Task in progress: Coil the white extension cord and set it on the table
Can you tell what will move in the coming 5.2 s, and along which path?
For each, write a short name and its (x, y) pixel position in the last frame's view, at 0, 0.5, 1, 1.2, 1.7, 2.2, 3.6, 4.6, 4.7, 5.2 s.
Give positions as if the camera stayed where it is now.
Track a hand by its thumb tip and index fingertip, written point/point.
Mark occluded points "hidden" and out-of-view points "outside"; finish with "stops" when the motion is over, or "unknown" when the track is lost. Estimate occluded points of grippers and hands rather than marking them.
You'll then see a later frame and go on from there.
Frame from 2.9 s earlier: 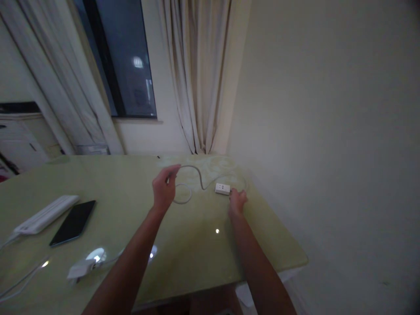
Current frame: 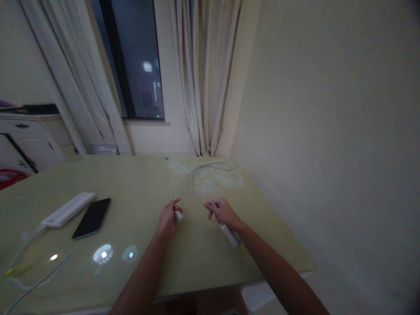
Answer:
white extension cord: (200, 179) (210, 191) (202, 194) (199, 198) (185, 207) (193, 190) (205, 179) (195, 178) (198, 177) (210, 172)
left hand: (178, 197)/(180, 199) (192, 249)/(195, 228) (168, 209)/(168, 222) (144, 205)/(144, 210) (107, 217)/(107, 225) (138, 186)/(136, 176) (194, 162)/(193, 160) (187, 155)/(189, 154) (196, 159)/(195, 157) (215, 170)/(215, 176)
right hand: (206, 203)/(207, 208) (233, 190)/(235, 187) (221, 212)/(212, 206) (241, 203)/(236, 197) (252, 192)/(250, 197) (227, 167)/(229, 171) (232, 153)/(228, 158) (191, 184)/(195, 184) (194, 176)/(198, 178) (212, 156)/(213, 160)

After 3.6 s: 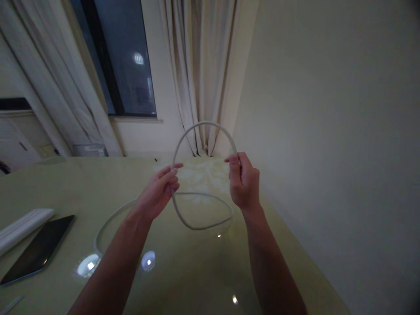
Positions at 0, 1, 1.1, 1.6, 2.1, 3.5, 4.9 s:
white extension cord: (194, 193) (181, 190) (184, 189) (201, 183) (191, 196) (191, 193) (190, 208)
left hand: (179, 169)/(179, 166) (170, 159)/(173, 157) (183, 165)/(182, 160) (207, 180)/(209, 186) (174, 164)/(182, 167) (188, 169)/(193, 177) (196, 182)/(197, 176)
right hand: (231, 157)/(226, 164) (174, 201)/(181, 199) (178, 190)/(185, 191) (203, 161)/(205, 166) (204, 162)/(199, 167) (197, 189)/(194, 190) (197, 183)/(195, 186)

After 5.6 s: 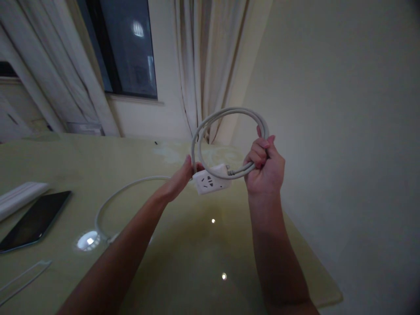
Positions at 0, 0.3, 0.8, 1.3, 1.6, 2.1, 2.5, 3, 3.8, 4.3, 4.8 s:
white extension cord: (217, 171) (222, 173) (218, 165) (225, 165) (212, 153) (186, 168) (191, 191) (206, 166) (235, 151) (213, 149) (207, 153)
left hand: (191, 155)/(208, 175) (198, 163)/(206, 183) (184, 143)/(200, 162) (225, 168)/(232, 186) (197, 152)/(207, 161) (174, 139)/(177, 162) (191, 145)/(190, 162) (169, 137)/(191, 164) (219, 161)/(226, 178) (200, 146)/(202, 158) (183, 141)/(192, 155)
right hand: (271, 129)/(265, 128) (279, 124)/(268, 132) (281, 132)/(274, 130) (275, 136)/(257, 148) (234, 140)/(222, 168) (215, 146)/(220, 131) (191, 182)/(189, 178) (228, 139)/(227, 140) (266, 143)/(262, 137) (241, 139)/(235, 134) (234, 144)/(223, 154)

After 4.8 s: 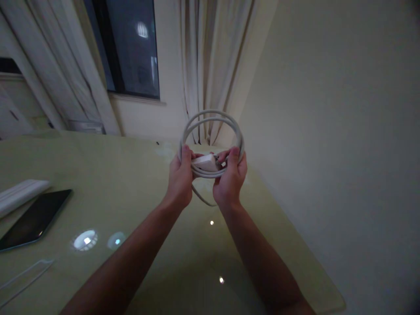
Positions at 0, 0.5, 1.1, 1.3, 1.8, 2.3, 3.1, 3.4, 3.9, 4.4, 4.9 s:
white extension cord: (210, 156) (200, 172) (203, 189) (202, 190) (202, 187) (201, 183) (196, 176) (208, 165) (231, 147) (210, 150) (202, 177)
left hand: (186, 143)/(195, 157) (200, 159)/(192, 165) (178, 141)/(186, 151) (181, 143)/(189, 158) (190, 176)/(191, 166) (178, 185)/(182, 171) (197, 167)/(194, 146) (193, 170)/(193, 156) (220, 170)/(222, 167) (191, 145)/(186, 162) (191, 157)/(180, 166)
right hand: (237, 147)/(226, 157) (211, 158)/(221, 131) (202, 177)/(203, 175) (202, 170)/(205, 177) (205, 160)/(208, 170) (208, 156)/(208, 165) (193, 177)/(199, 162) (215, 151)/(220, 148) (253, 141)/(250, 147) (251, 140)/(236, 142) (225, 165)/(220, 165)

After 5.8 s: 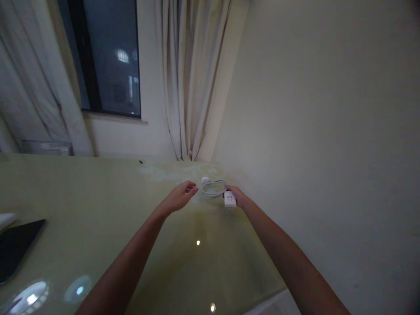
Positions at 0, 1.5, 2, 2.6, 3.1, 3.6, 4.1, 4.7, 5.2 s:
white extension cord: hidden (222, 191) (221, 191) (221, 193) (200, 207) (175, 224) (179, 238) (178, 224) (188, 221)
left hand: (198, 187)/(197, 188) (169, 217)/(162, 231) (170, 218)/(160, 232) (174, 220)/(163, 233) (165, 215)/(163, 218) (151, 219)/(153, 217) (161, 221)/(164, 219) (147, 214)/(143, 204) (187, 243)/(189, 232)

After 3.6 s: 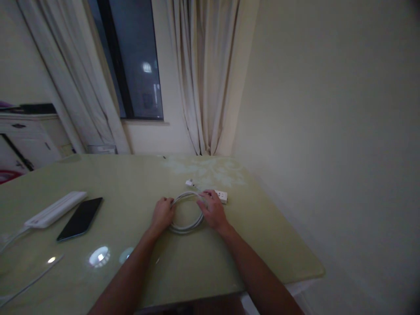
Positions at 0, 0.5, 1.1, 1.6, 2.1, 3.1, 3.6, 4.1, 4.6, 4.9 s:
white extension cord: (192, 208) (195, 220) (193, 209) (201, 205) (188, 201) (192, 199) (194, 204) stops
left hand: (173, 204)/(174, 203) (180, 206)/(183, 205) (169, 199)/(166, 192) (202, 225)/(203, 216) (156, 188)/(161, 192) (170, 195)/(170, 186) (170, 190)/(171, 188) (169, 189)/(173, 189) (175, 197)/(173, 183) (173, 196)/(170, 182)
right hand: (197, 202)/(197, 196) (211, 200)/(210, 200) (219, 187)/(220, 182) (230, 185)/(233, 182) (204, 199)/(207, 185) (208, 193)/(209, 191) (227, 183)/(227, 180) (241, 180)/(237, 173) (211, 190)/(206, 186) (211, 192)/(204, 189)

